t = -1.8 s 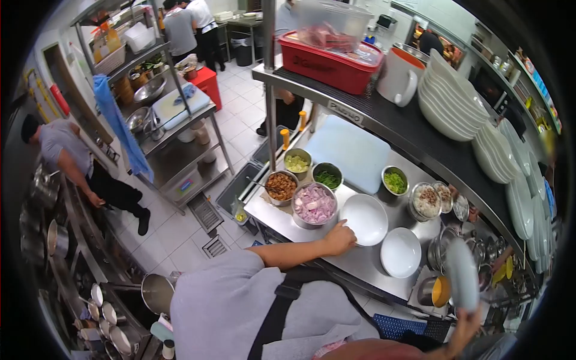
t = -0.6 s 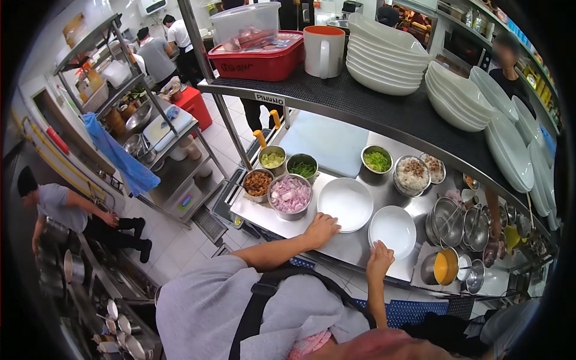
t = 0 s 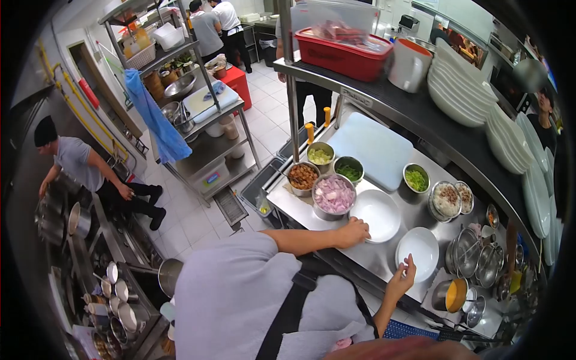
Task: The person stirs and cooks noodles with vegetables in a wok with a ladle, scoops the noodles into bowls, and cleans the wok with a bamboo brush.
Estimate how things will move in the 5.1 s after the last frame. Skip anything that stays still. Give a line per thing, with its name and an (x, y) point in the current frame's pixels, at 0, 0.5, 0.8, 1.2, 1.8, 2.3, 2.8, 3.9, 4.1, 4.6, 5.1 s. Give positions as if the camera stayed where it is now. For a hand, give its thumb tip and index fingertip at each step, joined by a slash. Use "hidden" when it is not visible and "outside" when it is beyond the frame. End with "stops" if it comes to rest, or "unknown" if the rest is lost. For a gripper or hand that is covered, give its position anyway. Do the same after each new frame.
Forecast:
left hand: (361, 242)/(367, 239) (337, 272)/(352, 272) (310, 275)/(323, 280) (249, 327)/(253, 333) outside outside outside outside outside outside outside
right hand: (401, 265)/(410, 255) (317, 284)/(321, 283) (299, 304)/(305, 304) outside (163, 354)/(167, 358) outside (149, 358)/outside (136, 351)/(132, 357) outside (153, 348)/outside (153, 358)/outside

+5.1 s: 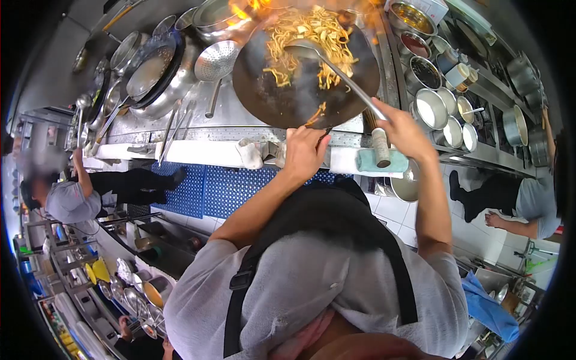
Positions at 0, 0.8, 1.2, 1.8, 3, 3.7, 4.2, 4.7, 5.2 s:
black wok: (305, 69) (305, 56) (306, 59) (305, 48) (308, 55) (302, 67) (303, 62) (308, 49) (309, 56)
long metal ladle: (342, 76) (369, 93) (358, 92) (335, 83) (345, 91) (356, 79) (354, 65) (338, 90) (369, 83)
noodles with vegetables: (311, 45) (301, 57) (298, 61) (304, 58) (311, 56) (304, 38) (304, 42) (307, 51) (308, 49)
left hand: (328, 131)/(325, 128) (322, 105)/(320, 104) (324, 94)/(321, 94) (318, 93)/(316, 86) (324, 100)/(316, 104) (326, 128)/(322, 129) (322, 120)/(316, 122) (318, 91)/(312, 96) (326, 104)/(320, 105)
right hand: (384, 124)/(377, 101) (420, 128)/(408, 106) (408, 119)/(394, 99) (351, 131)/(355, 116) (379, 131)/(371, 107) (404, 124)/(393, 97) (380, 129)/(381, 104) (376, 131)/(367, 106) (412, 121)/(401, 96)

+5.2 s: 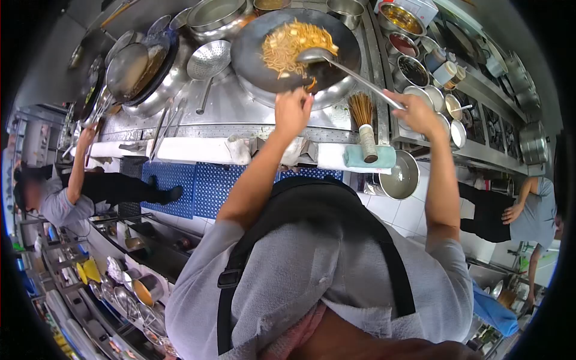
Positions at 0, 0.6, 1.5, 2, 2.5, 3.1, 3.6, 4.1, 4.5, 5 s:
long metal ladle: (353, 76) (342, 64) (346, 93) (343, 79) (355, 62) (359, 72) (336, 105) (354, 79) (335, 80) (344, 80)
noodles with vegetables: (297, 48) (292, 33) (294, 50) (308, 65) (298, 62) (299, 48) (302, 47) (313, 56) (300, 52) (300, 55)
left hand: (313, 98)/(307, 100) (310, 115)/(303, 117) (307, 84)/(301, 85) (312, 83)/(307, 83) (313, 83)/(305, 83) (315, 101)/(311, 102) (304, 83)/(298, 83) (314, 90)/(310, 92) (315, 86)/(309, 86) (313, 90)/(308, 91)
right hand: (397, 113)/(386, 90) (371, 117)/(374, 98) (382, 147)/(379, 126) (403, 116)/(387, 97) (362, 125)/(365, 135) (354, 131)/(356, 137) (360, 157)/(359, 136) (388, 114)/(380, 95) (381, 116)/(373, 97) (395, 117)/(388, 100)

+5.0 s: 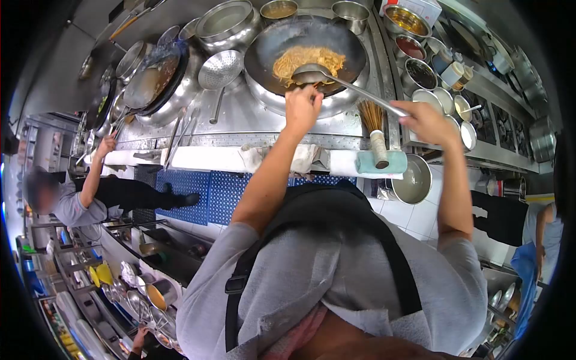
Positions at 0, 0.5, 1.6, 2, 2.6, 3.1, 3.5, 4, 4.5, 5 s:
black wok: (305, 54) (303, 54) (303, 55) (303, 55) (302, 71) (300, 67) (301, 70) (303, 55) stops
long metal ladle: (351, 87) (336, 93) (336, 78) (335, 73) (334, 86) (346, 83) (345, 78) (334, 105) (334, 105) (342, 112)
small white cloth: (251, 158) (251, 158) (251, 158) (256, 128) (298, 134) (299, 127) (298, 133) (296, 95) stops
noodles with vegetables: (308, 64) (297, 64) (302, 66) (302, 66) (303, 57) (299, 52) (301, 44) (301, 63) (303, 66) (303, 61)
left hand: (322, 98)/(318, 100) (314, 93)/(311, 93) (261, 155)/(242, 145) (256, 121)/(264, 119) (299, 122)/(301, 121) (300, 114)/(303, 115) (299, 115)/(303, 116) (296, 84)/(302, 88) (297, 86)/(302, 88) (299, 83)/(300, 83)
right hand: (403, 122)/(395, 106) (363, 146)/(364, 128) (343, 73)/(340, 64) (369, 121)/(367, 101) (367, 127)/(362, 104) (392, 124)/(383, 101) (377, 128)/(378, 107) (347, 154)/(353, 135) (348, 153)/(354, 134) (377, 154)/(374, 139)

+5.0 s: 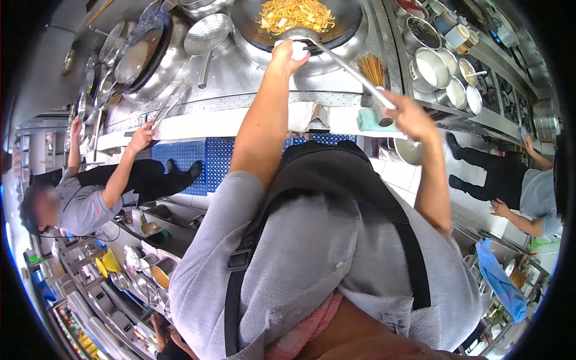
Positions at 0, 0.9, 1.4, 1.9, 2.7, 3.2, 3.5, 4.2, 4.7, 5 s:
black wok: (297, 16) (293, 18) (297, 16) (297, 11) (299, 15) (298, 22) (298, 12) (282, 9) (260, 82) (237, 198)
long metal ladle: (342, 65) (375, 34) (358, 35) (337, 48) (360, 39) (339, 24) (346, 18) (355, 2) (322, 101) (291, 187)
small white cloth: (293, 50) (297, 55) (295, 49) (289, 50) (296, 58) (297, 79) (291, 52) (280, 62) (280, 159) (301, 247)
noodles with vegetables: (295, 16) (294, 10) (288, 16) (290, 20) (296, 17) (294, 5) (296, 21) (282, 7) (258, 85) (239, 217)
left hand: (292, 39)/(294, 38) (296, 44)/(299, 44) (292, 37)/(297, 38) (288, 42)/(291, 43) (292, 50)/(296, 51) (295, 67)/(301, 69) (289, 45)/(299, 48) (280, 54)/(283, 53) (283, 152)/(281, 144) (299, 245)/(291, 239)
right hand: (383, 110)/(378, 94) (440, 78)/(427, 57) (418, 70)/(400, 47) (364, 97)/(365, 80) (415, 77)/(403, 55) (385, 59)/(377, 40) (366, 75)/(363, 65) (377, 73)/(385, 40) (362, 124)/(346, 110) (344, 179)/(324, 169)

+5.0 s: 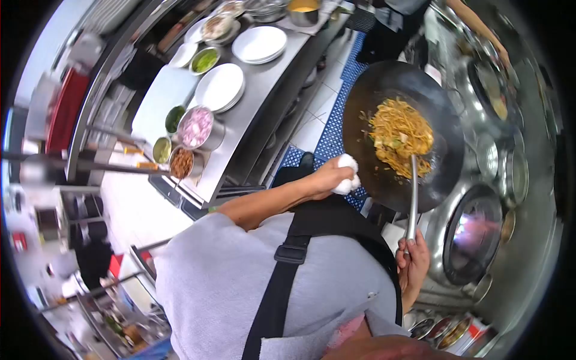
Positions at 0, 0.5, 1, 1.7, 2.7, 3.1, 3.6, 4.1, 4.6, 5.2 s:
black wok: (403, 137) (249, 67) (184, 73) (142, 104) (149, 101) (150, 96) (151, 94) (144, 102) (147, 99) (147, 97)
long metal ladle: (414, 193) (295, 95) (241, 74) (241, 83) (211, 71) (241, 79) (243, 91) (232, 75) (253, 75) (241, 76)
small white cloth: (347, 175) (238, 143) (202, 136) (185, 136) (185, 141) (185, 132) (187, 132) (184, 139) (182, 133) (183, 132)
noodles with vegetables: (400, 135) (250, 65) (193, 72) (173, 91) (186, 90) (190, 96) (203, 89) (202, 92) (215, 91) (215, 91)
left hand: (352, 175)/(358, 168) (242, 141)/(241, 129) (204, 130)/(203, 122) (182, 133)/(174, 134) (184, 138)/(176, 135) (183, 129)/(176, 129) (184, 129)/(177, 130) (182, 135)/(175, 136) (180, 130)/(173, 131) (181, 130)/(174, 130)
right hand: (411, 239)/(412, 223) (323, 125)/(315, 114) (270, 84)/(261, 82) (273, 101)/(264, 90) (261, 88)/(240, 70) (301, 97)/(278, 78) (304, 107)/(283, 95) (290, 91)/(267, 75) (317, 90)/(292, 73) (297, 88)/(274, 74)

